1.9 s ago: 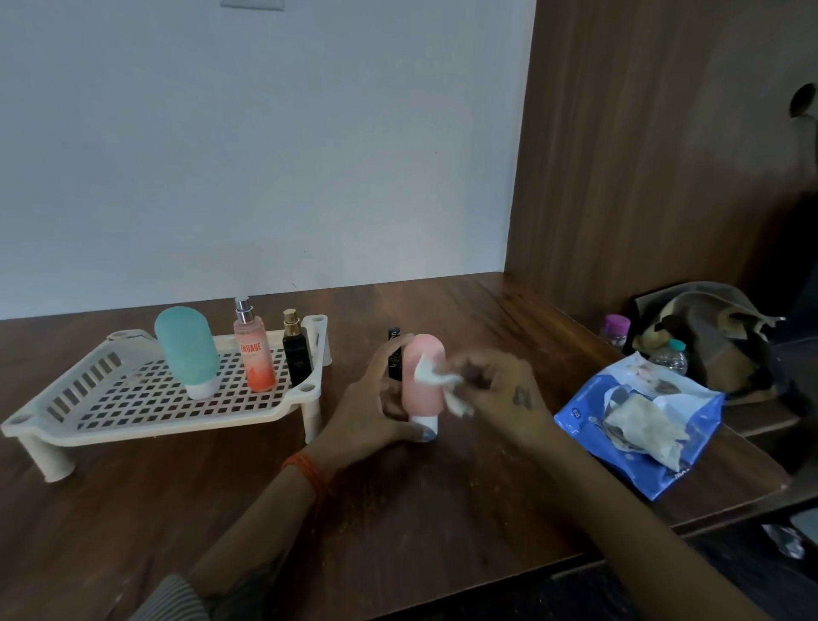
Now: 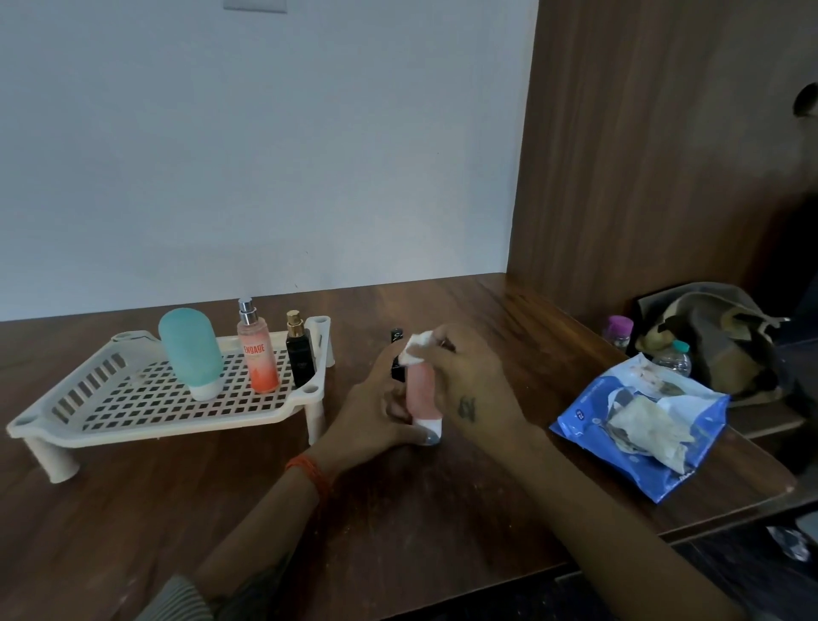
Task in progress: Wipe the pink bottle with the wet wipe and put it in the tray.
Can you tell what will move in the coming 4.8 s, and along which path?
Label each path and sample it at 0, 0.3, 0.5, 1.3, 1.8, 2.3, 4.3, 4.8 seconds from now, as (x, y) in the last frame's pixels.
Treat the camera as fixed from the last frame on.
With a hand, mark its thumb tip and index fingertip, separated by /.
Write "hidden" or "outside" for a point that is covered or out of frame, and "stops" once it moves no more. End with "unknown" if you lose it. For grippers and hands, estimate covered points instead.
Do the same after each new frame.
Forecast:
white wet wipe: (417, 348) (425, 409) (441, 364) (438, 399) (420, 343) (416, 355) (433, 373) (423, 407)
left hand: (439, 438)/(412, 333) (440, 438)/(420, 335) (439, 434)/(420, 334) (441, 429)/(415, 341) (430, 427)/(407, 354) (434, 427)/(421, 366) (435, 428)/(404, 332) (443, 435)/(404, 334)
right hand: (430, 372)/(415, 355) (413, 426)/(387, 420) (473, 369)/(449, 362) (451, 396)/(443, 390) (445, 352)/(425, 345) (441, 370)/(417, 356) (440, 378)/(431, 367) (436, 403)/(430, 398)

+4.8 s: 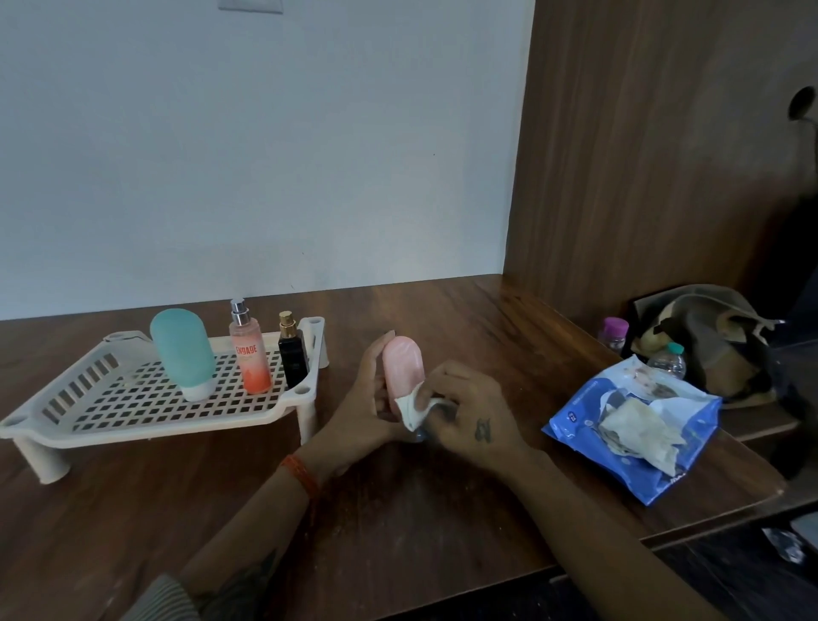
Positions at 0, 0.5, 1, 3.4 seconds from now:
white wet wipe: (415, 408) (431, 365) (402, 365) (407, 407)
right hand: (429, 405)/(423, 399) (442, 371)/(436, 356) (423, 374)/(403, 348) (497, 409)/(485, 403)

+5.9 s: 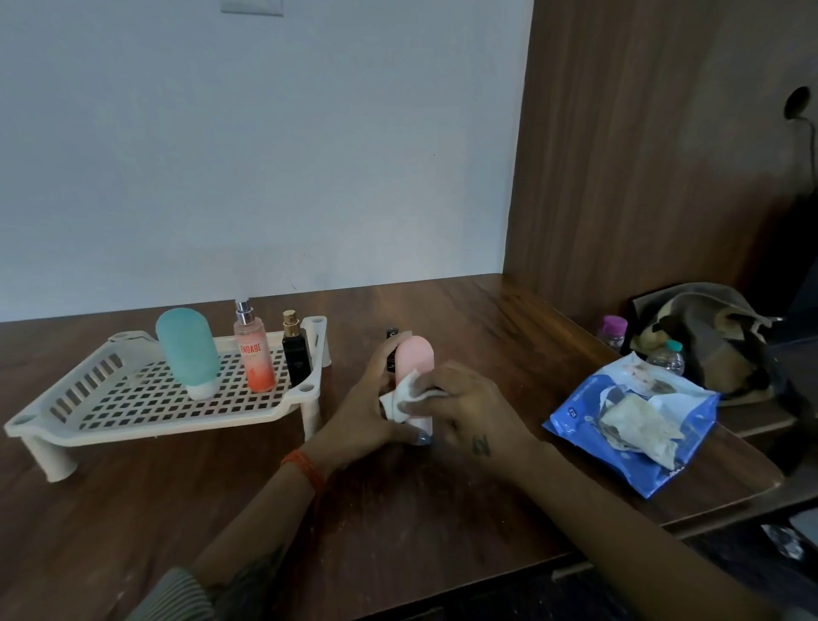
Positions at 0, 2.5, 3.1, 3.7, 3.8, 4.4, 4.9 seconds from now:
pink squeeze bottle: (414, 380) (414, 381) (408, 380) (406, 367) (403, 362) (401, 350) (389, 350)
white wet wipe: (403, 399) (405, 410) (424, 390) (407, 410) (410, 404) (433, 398) (461, 366)
left hand: (430, 432)/(410, 338) (434, 432)/(415, 341) (435, 437)/(406, 332) (424, 391)/(387, 329) (418, 387)/(384, 326) (425, 377)/(379, 311) (416, 368)/(367, 303)
right hand: (437, 410)/(404, 403) (438, 399)/(408, 385) (443, 397)/(434, 387) (415, 429)/(412, 410) (430, 420)/(414, 403) (434, 419)/(418, 403) (475, 370)/(471, 353)

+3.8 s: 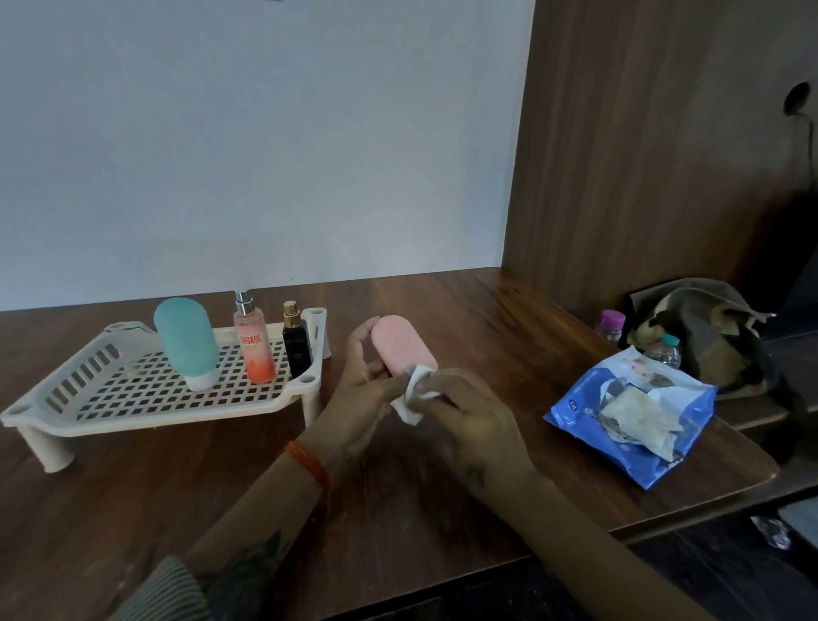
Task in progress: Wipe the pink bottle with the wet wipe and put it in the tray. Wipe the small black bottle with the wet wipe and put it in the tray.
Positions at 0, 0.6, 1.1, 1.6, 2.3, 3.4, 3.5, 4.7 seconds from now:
pink squeeze bottle: (405, 353) (404, 341) (392, 340) (400, 347) (274, 322) (127, 341) (127, 345) (135, 348)
white wet wipe: (412, 396) (435, 390) (463, 357) (452, 405) stops
left hand: (419, 378)/(385, 317) (427, 369)/(380, 302) (418, 360)/(368, 294) (424, 370)/(369, 292) (278, 363)/(242, 272) (51, 318)/(68, 306) (50, 319)/(67, 307) (267, 306)/(247, 260)
right hand: (431, 412)/(416, 394) (436, 410)/(420, 395) (477, 362)/(472, 345) (422, 324)/(426, 291) (285, 301)/(280, 269) (135, 323)/(123, 304) (135, 329)/(123, 308) (304, 265)/(309, 233)

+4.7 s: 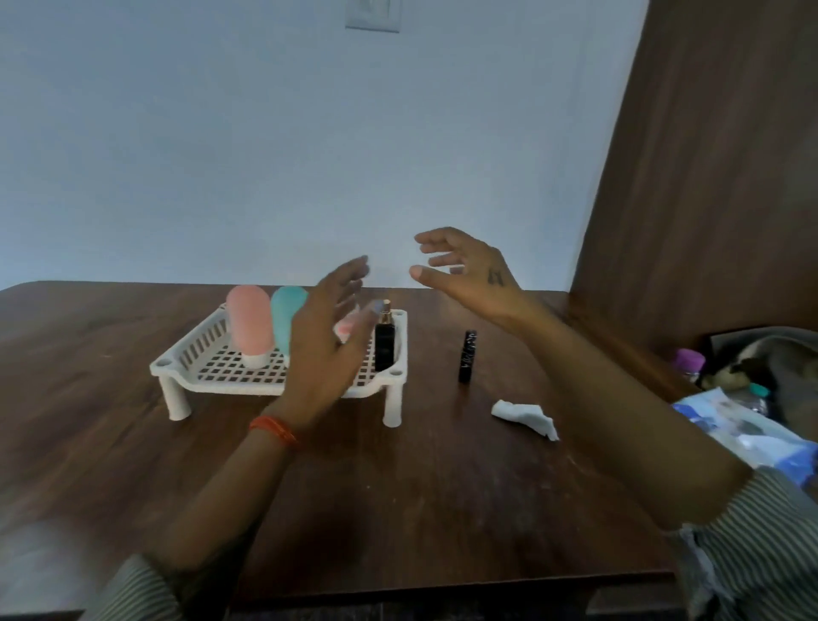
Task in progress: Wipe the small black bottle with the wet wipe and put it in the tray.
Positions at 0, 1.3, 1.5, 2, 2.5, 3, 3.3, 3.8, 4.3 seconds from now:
white wet wipe: (527, 416) hidden hidden (522, 398) (486, 366) (516, 357) (499, 357) (490, 395) (512, 363)
small slim black bottle: (468, 356) (490, 392) (492, 397) (481, 391) (483, 397) (485, 395) stops
left hand: (379, 300)/(365, 258) (508, 439)/(490, 339) (508, 442)/(487, 344) (503, 432)/(477, 347) (503, 440)/(479, 355) (507, 439)/(482, 354) (510, 434)/(482, 352) stops
right hand: (410, 268)/(415, 240) (484, 416)/(482, 374) (484, 412)/(487, 372) (523, 397)/(514, 389) (504, 373)/(484, 359) (526, 353)/(513, 338) (519, 368)/(501, 347) (509, 392)/(493, 388) (514, 359)/(510, 345)

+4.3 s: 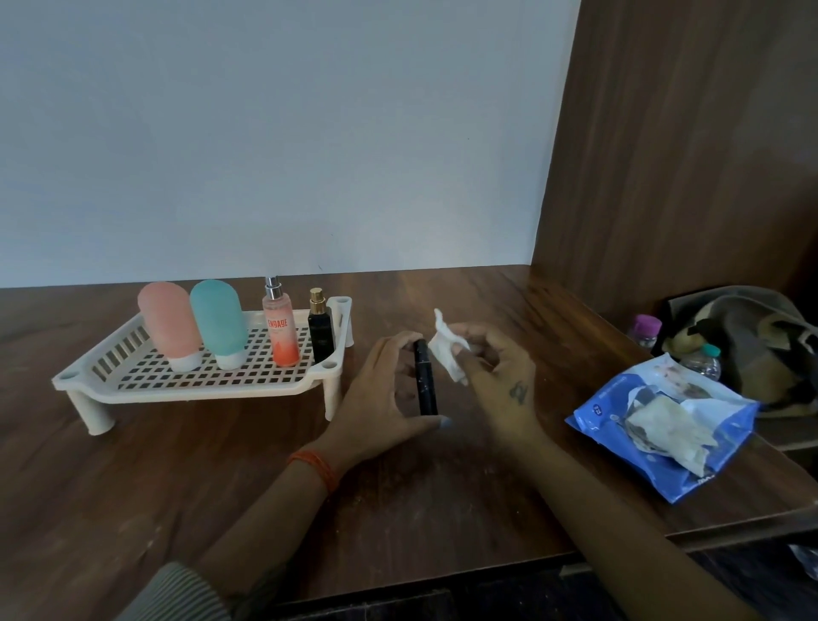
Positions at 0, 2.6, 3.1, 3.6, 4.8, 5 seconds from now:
white wet wipe: (447, 347) (435, 375) (429, 415) (437, 383) (424, 341) (433, 395)
right hand: (454, 342)/(450, 327) (464, 370)/(441, 366) (453, 412)/(426, 409) (444, 379)/(433, 376) (442, 354)/(428, 346) (455, 395)/(436, 389)

